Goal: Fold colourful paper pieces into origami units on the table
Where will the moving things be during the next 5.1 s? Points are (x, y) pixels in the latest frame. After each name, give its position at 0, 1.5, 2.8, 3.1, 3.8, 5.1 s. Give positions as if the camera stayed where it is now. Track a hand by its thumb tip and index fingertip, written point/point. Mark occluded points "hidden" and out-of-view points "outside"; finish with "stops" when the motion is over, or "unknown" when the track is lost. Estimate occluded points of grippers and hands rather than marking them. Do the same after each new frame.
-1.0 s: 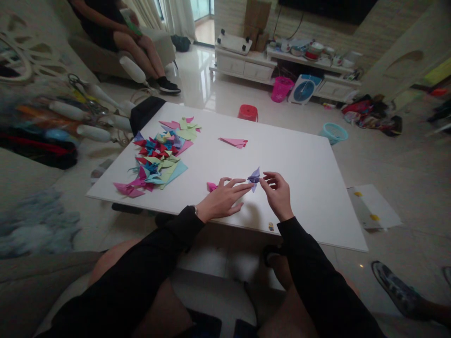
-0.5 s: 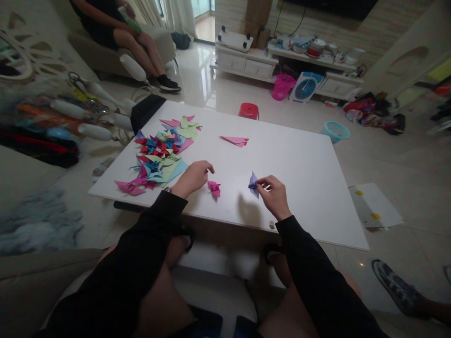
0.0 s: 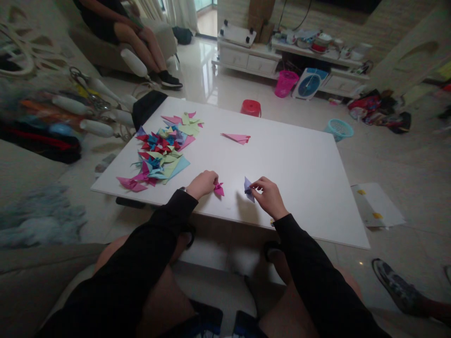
lavender paper crane: (249, 189) (234, 198) stops
magenta paper crane: (218, 190) (225, 200) stops
light blue paper crane: (157, 174) (157, 174) hidden hidden (238, 183) (234, 179)
left hand: (213, 186)/(216, 187) (219, 199)/(220, 196) (172, 172)/(157, 170) (178, 168)/(164, 167) (230, 181)/(235, 177) (227, 179)/(231, 179)
right hand: (252, 189)/(249, 189) (239, 201)/(237, 198) (248, 198)/(246, 194) (248, 197)/(246, 194) (249, 185)/(246, 179) (248, 186)/(246, 181)

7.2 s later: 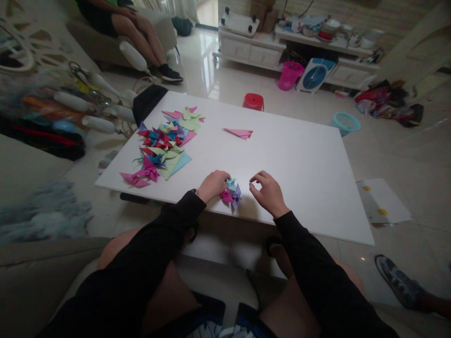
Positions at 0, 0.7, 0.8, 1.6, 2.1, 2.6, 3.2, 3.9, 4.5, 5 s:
light blue paper crane: (232, 185) (229, 186) (228, 186) (221, 185) stops
magenta paper crane: (149, 169) (149, 169) (149, 169) hidden hidden hidden (231, 172) (242, 181) (239, 183) (216, 181)

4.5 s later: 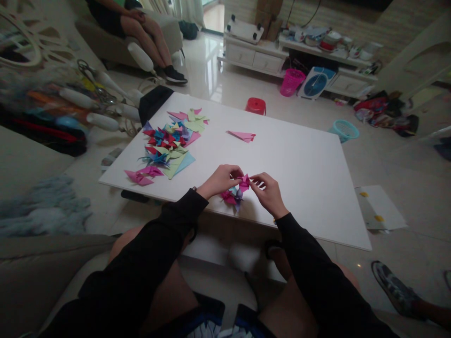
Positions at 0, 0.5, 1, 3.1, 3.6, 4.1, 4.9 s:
magenta paper crane: (244, 184) (220, 181) stops
dark teal paper crane: (159, 160) (159, 160) (159, 160) (159, 160) (177, 157) (191, 155) (232, 151)
purple paper crane: hidden hidden hidden hidden hidden (183, 167) (171, 167)
left hand: (240, 180)/(243, 178) (214, 179)/(218, 180) (215, 182)/(219, 184) unknown

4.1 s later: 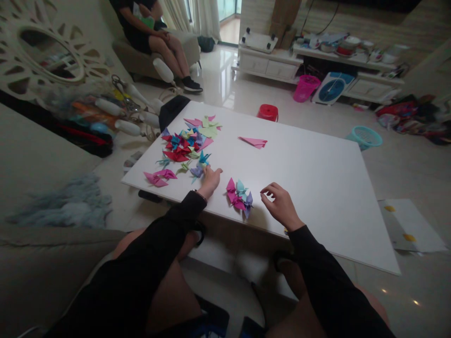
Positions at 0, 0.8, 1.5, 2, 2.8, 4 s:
dark teal paper crane: (204, 160) (244, 157) (269, 176) (269, 184) (254, 187) (258, 190)
purple paper crane: (197, 172) (185, 172) stops
left hand: (221, 174)/(214, 165) (247, 182)/(245, 169) (262, 207)/(270, 191) (239, 169)/(238, 172) (235, 170)/(236, 167) (236, 171)/(235, 167)
right hand: (263, 194)/(261, 197) (266, 189)/(265, 187) (278, 179)/(279, 179) (276, 183)/(275, 185) (259, 185)/(258, 188) (264, 186)/(261, 188)

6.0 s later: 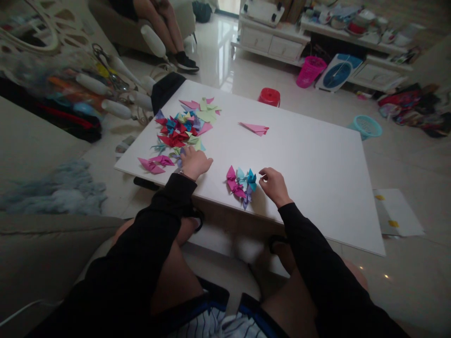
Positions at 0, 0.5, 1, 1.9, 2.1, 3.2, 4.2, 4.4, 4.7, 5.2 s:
purple paper crane: (179, 162) (212, 164) (250, 165) (263, 179) (268, 181) (257, 193) stops
light green paper airplane: (197, 145) (197, 145) (197, 145) (197, 145) (197, 145) (197, 145) (197, 145) (203, 150) (214, 146) (232, 141)
left hand: (211, 161)/(205, 158) (204, 160)/(196, 158) (242, 165)/(246, 165) (250, 176)/(258, 173) (240, 166)/(249, 162) (237, 163)/(246, 159) (206, 165)/(196, 164) (206, 164)/(197, 163) (213, 160)/(208, 165) (225, 153)/(226, 151)
right hand: (263, 180)/(258, 177) (274, 178)/(271, 176) (275, 173)/(272, 173) (265, 180)/(261, 181) (271, 184)/(270, 185) (265, 194)/(262, 194) (274, 194)/(269, 191) (274, 194)/(269, 191) (274, 193)/(270, 190) (271, 190)/(269, 188)

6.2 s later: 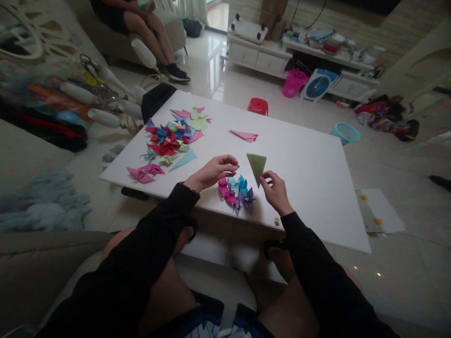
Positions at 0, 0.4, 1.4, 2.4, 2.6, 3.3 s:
light green paper airplane: (256, 166) (247, 173) (258, 162) (261, 168) (260, 169) (244, 129)
left hand: (239, 172)/(240, 165) (244, 162)/(240, 165) (253, 186)/(251, 182) (240, 179)/(241, 177) (238, 176)/(240, 171) (231, 169)/(232, 167)
right hand: (260, 178)/(259, 180) (253, 183)/(253, 186) (257, 177)/(259, 180) (271, 173)/(276, 173) (269, 175)/(275, 174) (250, 133)/(256, 133)

